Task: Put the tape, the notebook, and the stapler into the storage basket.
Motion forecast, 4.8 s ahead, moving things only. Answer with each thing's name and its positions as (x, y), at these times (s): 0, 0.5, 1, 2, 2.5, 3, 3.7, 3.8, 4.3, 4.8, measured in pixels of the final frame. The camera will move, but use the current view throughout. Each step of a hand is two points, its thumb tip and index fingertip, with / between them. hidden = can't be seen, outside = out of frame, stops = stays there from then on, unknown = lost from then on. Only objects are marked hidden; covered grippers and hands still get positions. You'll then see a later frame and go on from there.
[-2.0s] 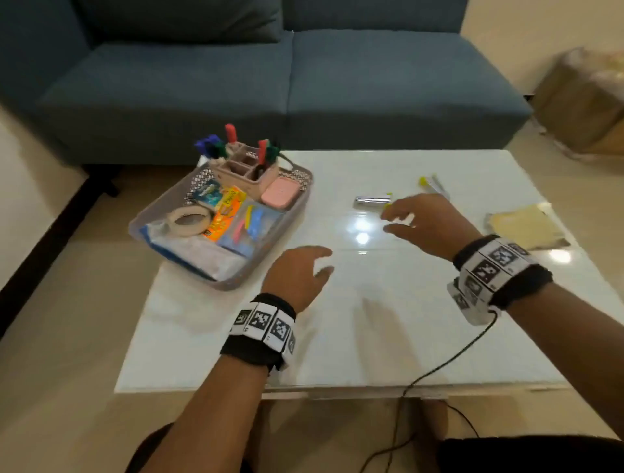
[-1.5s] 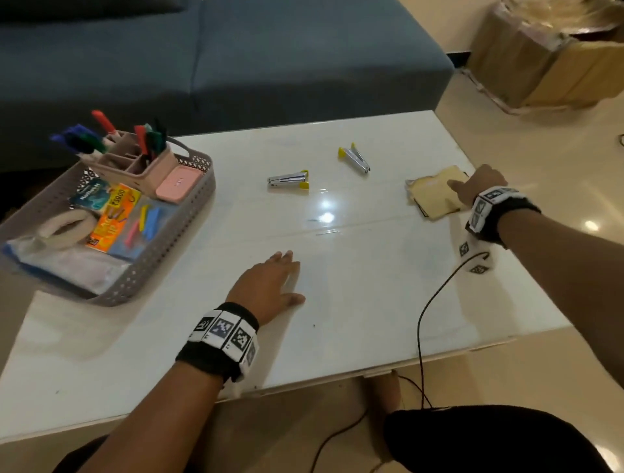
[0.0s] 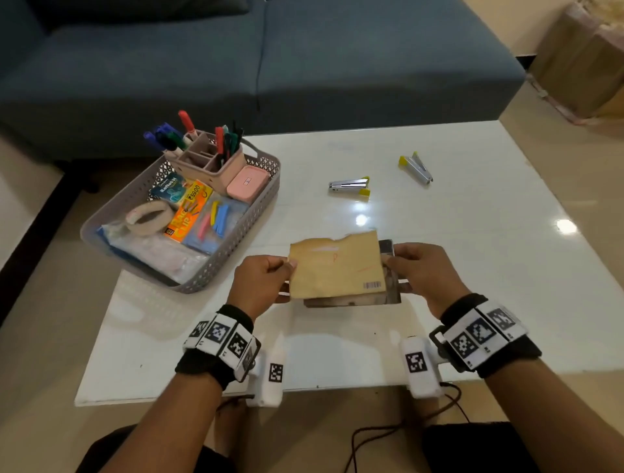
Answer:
tan folded paper cover: (336, 265) (311, 243) (351, 222) (329, 229) (329, 204) (279, 218) (274, 218) (265, 219) (257, 221) (253, 224)
photo of a beige room: (375, 295) (353, 279) (372, 280) (372, 280) (372, 280) (372, 280) (372, 280) (372, 280) (374, 274) (383, 217)
left hand: (292, 261)/(297, 269) (273, 242)/(277, 245) (318, 239)/(323, 238) (340, 255)/(308, 224) (341, 259)/(307, 215) (292, 236)/(293, 229) (270, 241)/(280, 237) (269, 239)/(275, 232) (268, 243)/(272, 237) (267, 248)/(267, 239)
right hand: (386, 255)/(380, 255) (344, 284)/(352, 235) (361, 244)/(362, 241) (357, 221)/(366, 228) (348, 208)/(356, 224) (368, 206)/(381, 204) (372, 216)/(370, 241) (390, 244)/(416, 263) (408, 271)/(422, 272) (434, 224)/(432, 228)

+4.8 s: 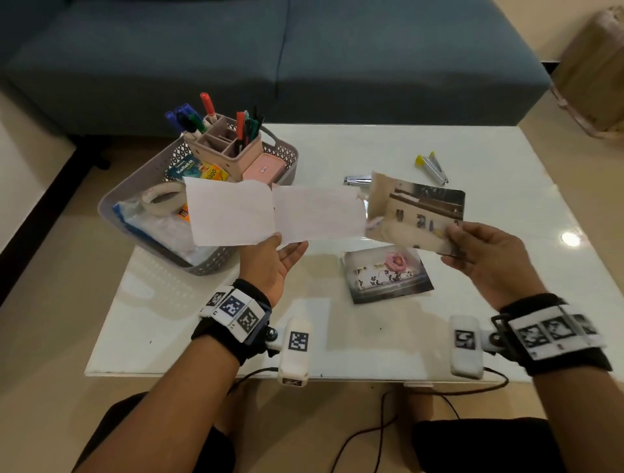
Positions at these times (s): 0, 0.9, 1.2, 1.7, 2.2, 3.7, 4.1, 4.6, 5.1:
tan folded paper cover: (274, 212) (280, 208) (248, 205) (226, 204) (261, 207) (353, 231) (348, 225) (341, 249) (341, 259)
photo of a beige room: (415, 214) (359, 228) (333, 215) (310, 209) (320, 210) hidden hidden hidden hidden
photo with a pink flower: (387, 273) (387, 273) (385, 271) (418, 220) (365, 213) (379, 193) (373, 189) (346, 209) (347, 221)
left hand: (282, 237)/(281, 228) (305, 235)/(298, 224) (284, 227)/(280, 220) (265, 223)/(264, 217) (301, 229)/(297, 220) (320, 242)/(322, 217) (317, 238)/(299, 199) (328, 278)/(323, 207) (343, 305)/(329, 223)
right hand: (451, 226)/(447, 230) (402, 217)/(399, 225) (394, 279)/(432, 280) (440, 234)/(447, 231) (383, 223)/(399, 226) (393, 242)/(379, 227) (387, 236)/(386, 229) (356, 258)/(362, 252) (361, 258)/(363, 255)

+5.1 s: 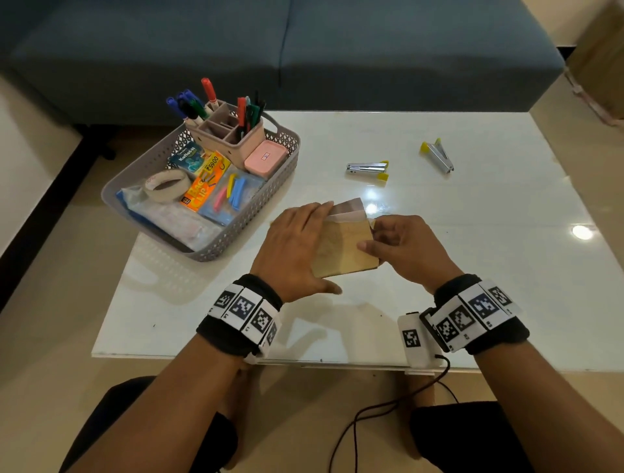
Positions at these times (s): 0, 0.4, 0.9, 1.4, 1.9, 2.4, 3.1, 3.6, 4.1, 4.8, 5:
tan folded paper cover: (341, 245) (328, 276) (290, 251) (220, 187) (232, 204) (235, 196) stops
photo with a pink flower: (348, 207) (330, 230) (269, 211) hidden hidden hidden hidden hidden hidden hidden hidden
silver and yellow stapler: (368, 170) (368, 170) (368, 170) (368, 170) (368, 170) (359, 169) (471, 247) (488, 212) (482, 212) (368, 217) (354, 214)
silver and yellow stapler: (438, 156) (438, 156) (438, 156) (438, 156) (438, 156) (438, 156) (438, 156) (448, 167) (411, 201) (219, 212) (217, 212)
left hand: (343, 291)/(329, 209) (312, 251)/(318, 243) (264, 232)/(267, 226) (209, 165)/(204, 159) (221, 192)/(215, 186) (244, 142)/(242, 139) (372, 199)/(374, 185) (443, 162)/(450, 154) (401, 200)/(409, 192) (209, 218)/(227, 208) (221, 204)/(225, 187)
right hand: (362, 245)/(363, 241) (361, 248)/(358, 252) (333, 238)/(331, 237) (260, 179)/(264, 186) (264, 172)/(269, 174) (367, 168)/(366, 151) (473, 247)/(469, 241) (494, 212)/(498, 208) (486, 208)/(488, 205) (365, 220)/(371, 211) (348, 218)/(357, 207)

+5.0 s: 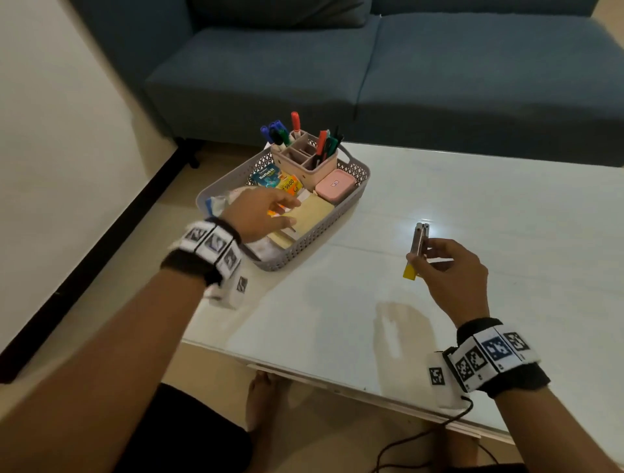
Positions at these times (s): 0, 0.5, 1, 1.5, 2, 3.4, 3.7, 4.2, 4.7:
silver and yellow stapler: (416, 250) (307, 201) (319, 203) stops
grey storage basket with stationery: (286, 202) (286, 202) (286, 202) (286, 202) (286, 202) (292, 187) (294, 197) (286, 163) (286, 160)
left hand: (295, 222)/(300, 208) (236, 245)/(235, 244) (249, 244)/(248, 250) (346, 317)/(351, 316) (313, 256)/(322, 250) (234, 252)/(230, 212) (233, 249)/(229, 225) (228, 212)/(224, 196) (232, 211)/(227, 186)
right hand: (412, 253)/(421, 244) (304, 205)/(312, 191) (341, 246)/(350, 252) (394, 349)/(392, 350) (373, 297)/(373, 284) (302, 276)/(337, 218) (311, 275)/(313, 263) (304, 224)/(309, 219) (305, 223)/(313, 207)

